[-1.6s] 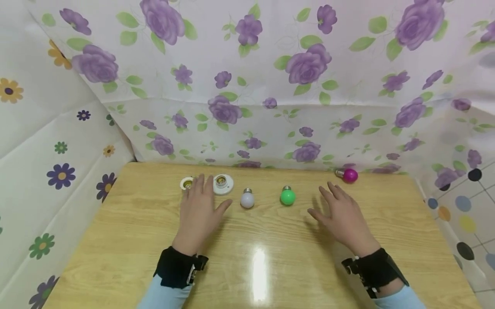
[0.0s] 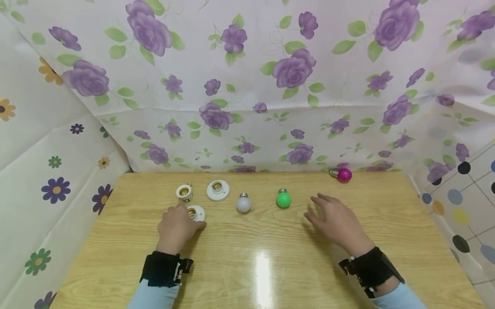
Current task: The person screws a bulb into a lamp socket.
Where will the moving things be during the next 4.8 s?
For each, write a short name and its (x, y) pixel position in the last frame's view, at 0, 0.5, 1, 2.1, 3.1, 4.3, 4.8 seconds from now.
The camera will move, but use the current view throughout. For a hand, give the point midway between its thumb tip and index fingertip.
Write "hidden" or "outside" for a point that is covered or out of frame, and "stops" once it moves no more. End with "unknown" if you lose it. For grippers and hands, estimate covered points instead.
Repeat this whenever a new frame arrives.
white round lamp socket: (194, 215) (203, 200) (232, 201) (245, 206) (246, 206) (255, 206) (258, 208)
magenta light bulb: (343, 175) (343, 175) (337, 176) (338, 175) (335, 184) (306, 184) (293, 187)
left hand: (194, 217) (202, 201) (230, 200) (243, 206) (245, 205) (253, 205) (256, 208)
right hand: (304, 205) (319, 183) (327, 173) (331, 174) (327, 183) (299, 185) (283, 187)

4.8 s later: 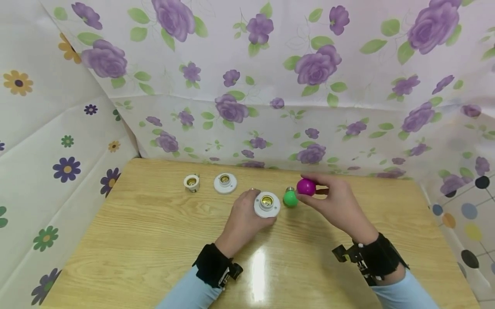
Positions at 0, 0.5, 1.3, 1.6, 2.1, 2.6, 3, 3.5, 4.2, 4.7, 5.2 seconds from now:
magenta light bulb: (306, 187) (291, 191) (278, 199) stops
left hand: (264, 205) (266, 204) (272, 207) (274, 208) (275, 207) (272, 204) (273, 205) stops
right hand: (296, 186) (284, 192) (273, 198) (273, 197) (273, 196) (277, 190) (276, 191) (277, 193) (278, 192) (275, 192) (275, 195)

